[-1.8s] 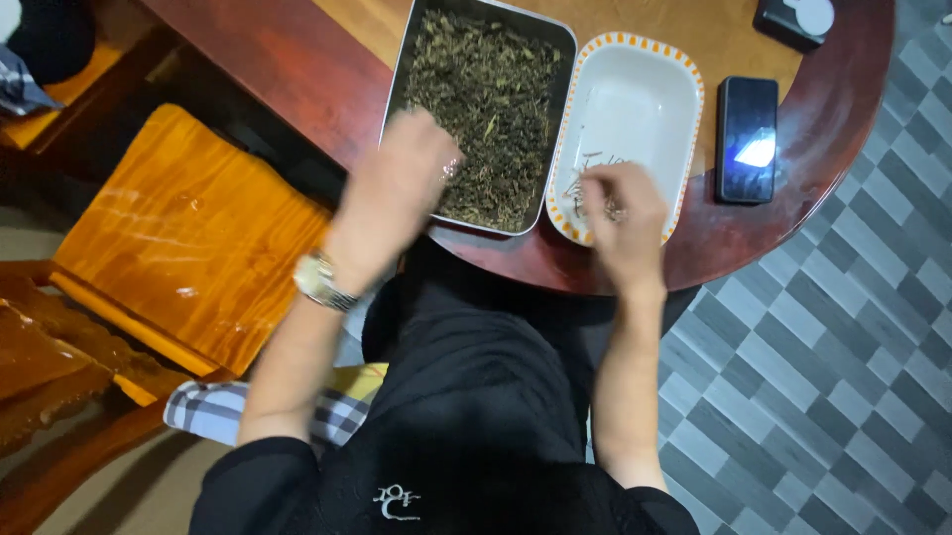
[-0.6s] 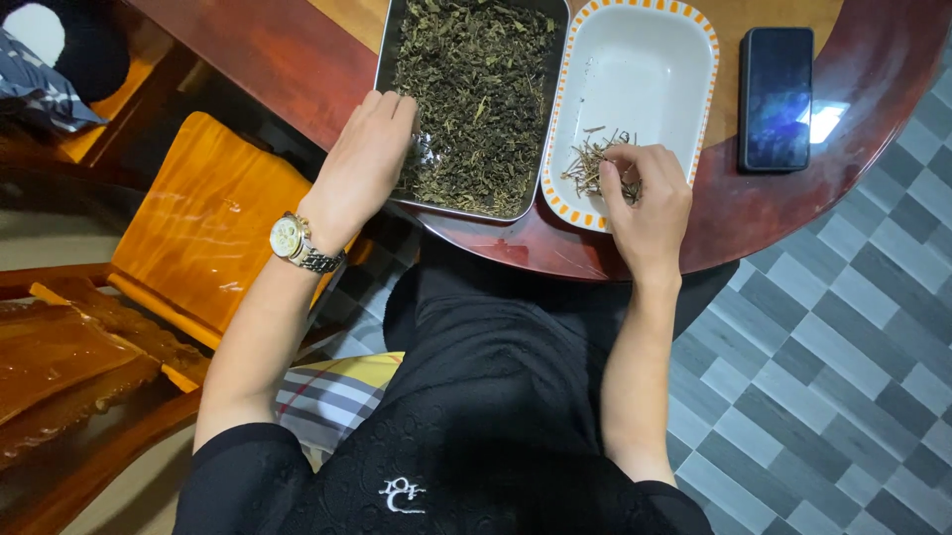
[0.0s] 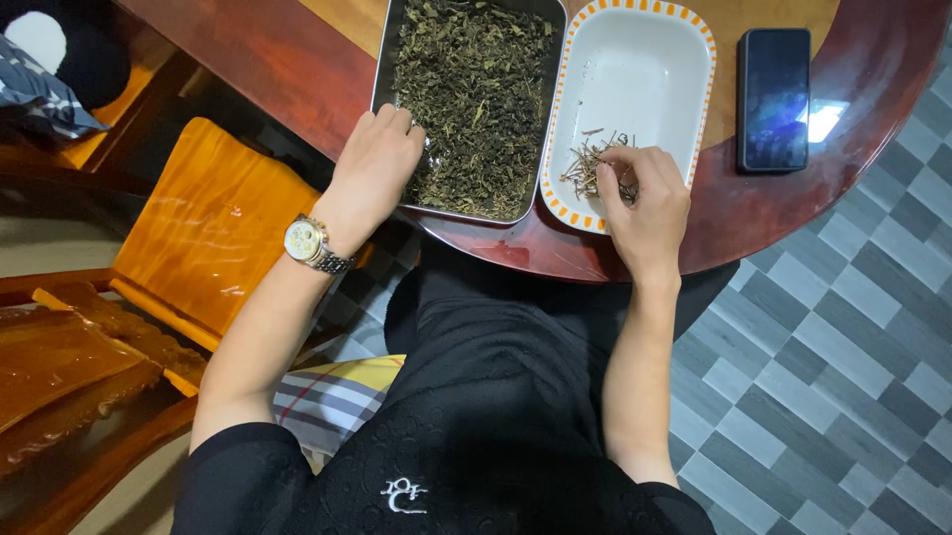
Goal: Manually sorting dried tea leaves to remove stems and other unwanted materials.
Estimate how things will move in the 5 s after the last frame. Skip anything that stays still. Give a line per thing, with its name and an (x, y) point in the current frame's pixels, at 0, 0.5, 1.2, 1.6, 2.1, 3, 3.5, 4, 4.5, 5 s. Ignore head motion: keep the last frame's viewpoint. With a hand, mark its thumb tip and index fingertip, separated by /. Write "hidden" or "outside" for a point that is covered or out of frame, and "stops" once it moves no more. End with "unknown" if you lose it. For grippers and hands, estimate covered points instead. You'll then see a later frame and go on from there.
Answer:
left hand: (408, 152)/(410, 151) (408, 148)/(413, 149) (408, 147)/(414, 147) (423, 141)/(436, 144) (543, 163)/(554, 164) (545, 161)/(540, 140) (434, 170)/(431, 151) (430, 164)/(430, 150) (437, 185)/(425, 157) (436, 176)/(428, 154)
right hand: (602, 162)/(604, 157) (604, 167)/(607, 158) (600, 174)/(605, 169) (598, 179)/(601, 174) (563, 169)/(562, 170) (645, 180)/(649, 181) (598, 176)/(603, 175) stops

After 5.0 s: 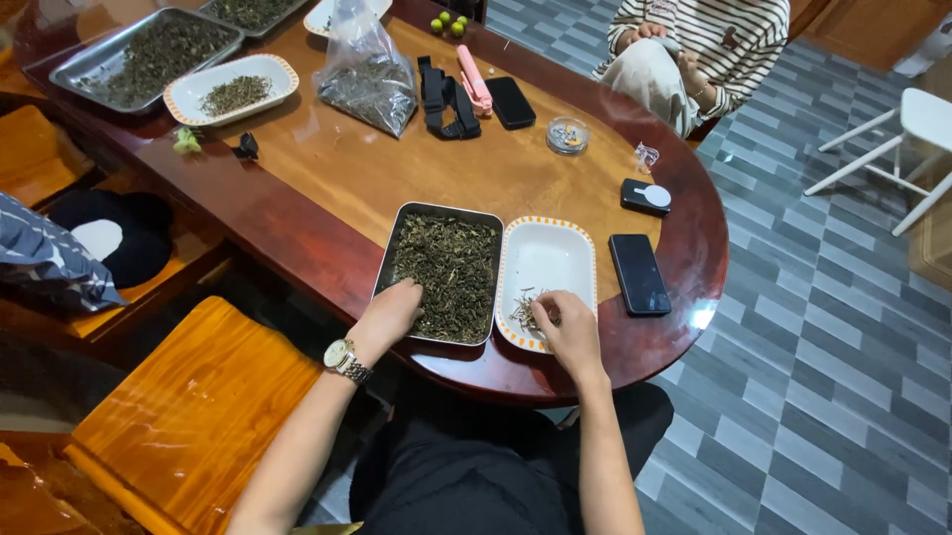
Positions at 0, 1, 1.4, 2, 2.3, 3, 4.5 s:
left hand: (420, 317)/(415, 303) (429, 291)/(430, 284) (423, 295)/(429, 283) (432, 302)/(428, 288) (422, 309)/(425, 287) (426, 306)/(426, 291) (396, 250)/(404, 250)
right hand: (533, 304)/(537, 305) (532, 304)/(536, 305) (532, 304)/(535, 305) (758, 282)/(733, 267) (626, 313)/(629, 289) (443, 318)/(443, 293) (529, 305)/(529, 306)

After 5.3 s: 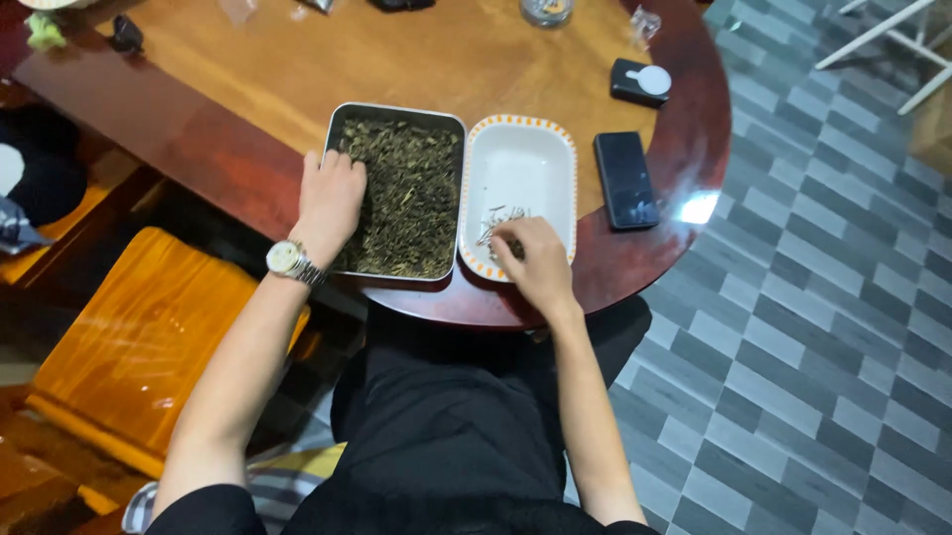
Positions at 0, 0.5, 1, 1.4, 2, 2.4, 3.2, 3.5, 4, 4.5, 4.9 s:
thin tea stem: hidden hidden hidden (383, 207) (397, 233) hidden hidden hidden hidden hidden hidden
left hand: (351, 187)/(355, 180) (350, 192)/(359, 186) (357, 196)/(362, 191) (377, 209)/(379, 208) (392, 242)/(394, 238) (347, 236)/(347, 226) (370, 223)/(368, 215) (396, 210)/(384, 205) (375, 213)/(365, 209) (348, 212)/(348, 205) (362, 203)/(356, 205)
right hand: (490, 239)/(492, 233) (491, 237)/(494, 233) (490, 237)/(492, 234) (474, 233)/(476, 224) (398, 239)/(402, 235) (474, 229)/(477, 228) (514, 235)/(516, 234) (513, 235)/(513, 234) (464, 218)/(462, 203) (413, 203)/(401, 183) (408, 200)/(401, 189)

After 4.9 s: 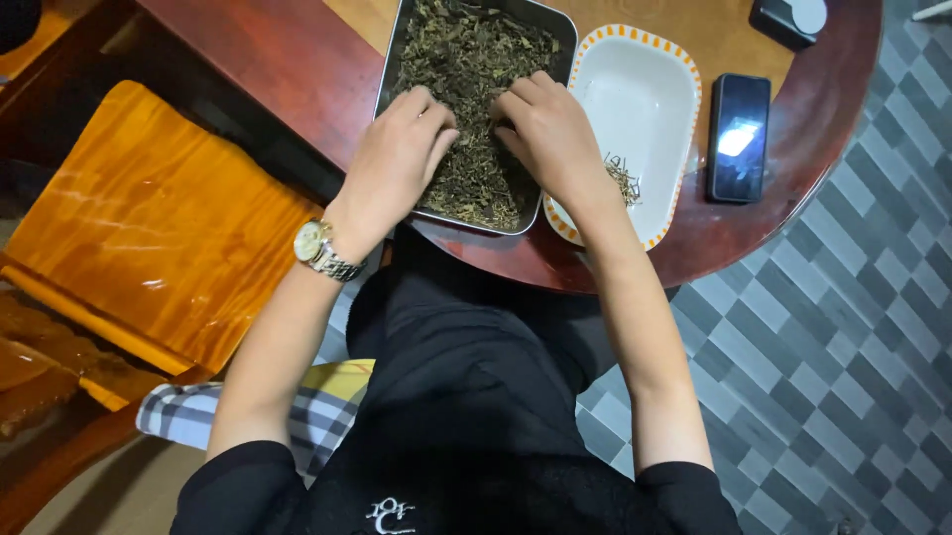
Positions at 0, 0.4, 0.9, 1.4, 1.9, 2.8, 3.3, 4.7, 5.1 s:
left hand: (457, 132)/(448, 133) (480, 140)/(476, 121) (480, 149)/(459, 148) (478, 173)/(460, 139) (479, 164)/(477, 151) (466, 188)/(463, 132) (469, 156)/(478, 124) (450, 123)/(457, 118) (477, 94)/(465, 99)
right hand: (500, 130)/(499, 116) (494, 123)/(492, 107) (501, 133)/(509, 132) (629, 180)/(634, 180) (635, 206)/(635, 202) (483, 182)/(497, 141) (488, 154)/(491, 136) (613, 179)/(617, 179) (629, 190)/(628, 201)

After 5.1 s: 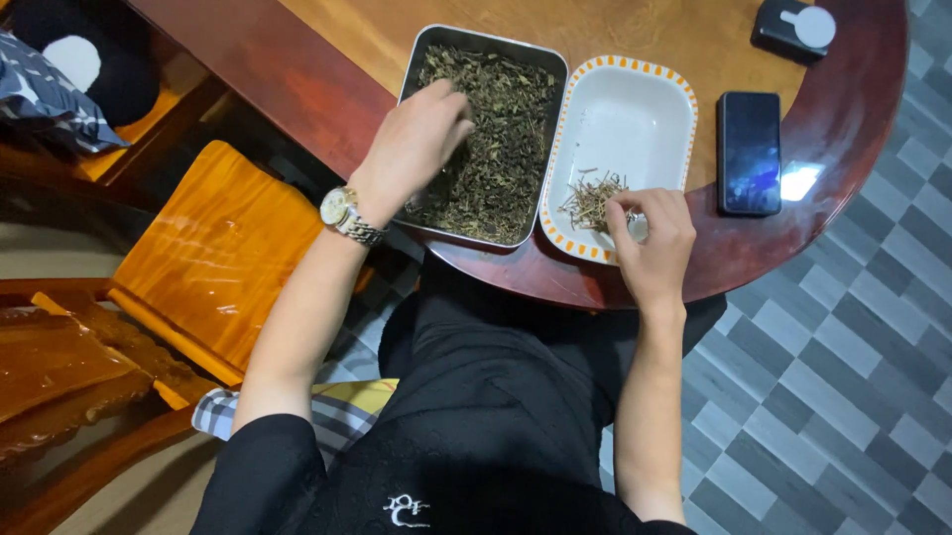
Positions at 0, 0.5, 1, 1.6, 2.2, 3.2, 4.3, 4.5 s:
left hand: (469, 124)/(460, 129) (457, 137)/(474, 141) (475, 126)/(470, 118) (460, 141)/(472, 146) (468, 163)/(467, 149) (413, 151)/(392, 160) (438, 209)/(426, 191) (435, 209)/(427, 197)
right hand: (611, 200)/(612, 211) (610, 204)/(611, 210) (608, 200)/(608, 208) (606, 201)/(607, 207) (548, 192)/(548, 191) (607, 186)/(610, 186) (611, 196)/(617, 194) (607, 198)/(614, 194)

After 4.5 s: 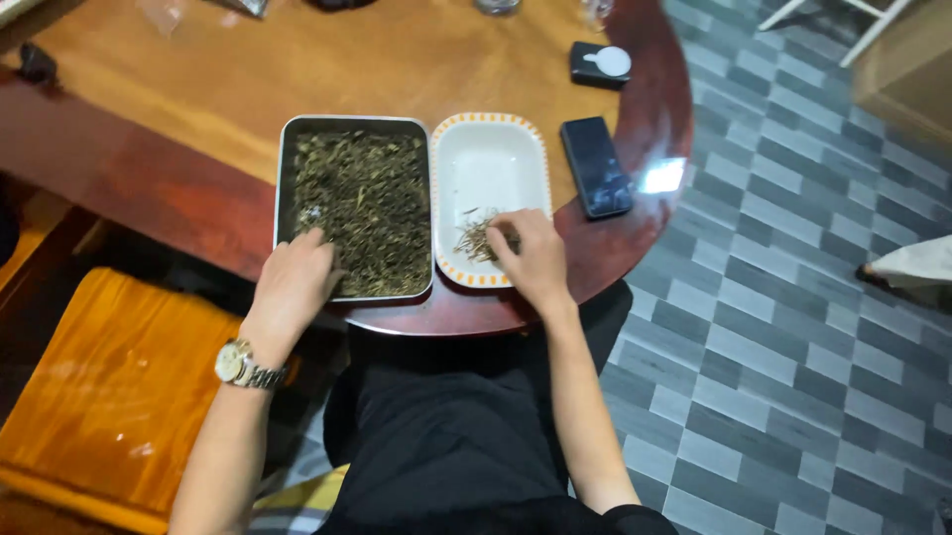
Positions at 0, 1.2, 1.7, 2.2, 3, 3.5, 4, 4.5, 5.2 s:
thin tea stem: hidden hidden hidden (361, 216) (459, 233) hidden hidden hidden hidden
dried tea leaf with stem: hidden hidden hidden hidden hidden hidden hidden (364, 215) (353, 243)
left hand: (339, 280)/(327, 270) (480, 244)/(483, 241) (479, 237)/(473, 233) (358, 224)/(354, 214) (452, 238)/(455, 233) (402, 217)/(404, 213) (366, 209)/(375, 216) (363, 218)/(366, 225) (345, 247)/(348, 242)
right hand: (488, 231)/(492, 226) (489, 230)/(492, 234) (495, 225)/(498, 227) (494, 227)/(489, 227) (487, 226)/(484, 229) (481, 235)/(492, 243) (480, 243)/(494, 250) (479, 238)/(482, 236) (357, 245)/(349, 240)

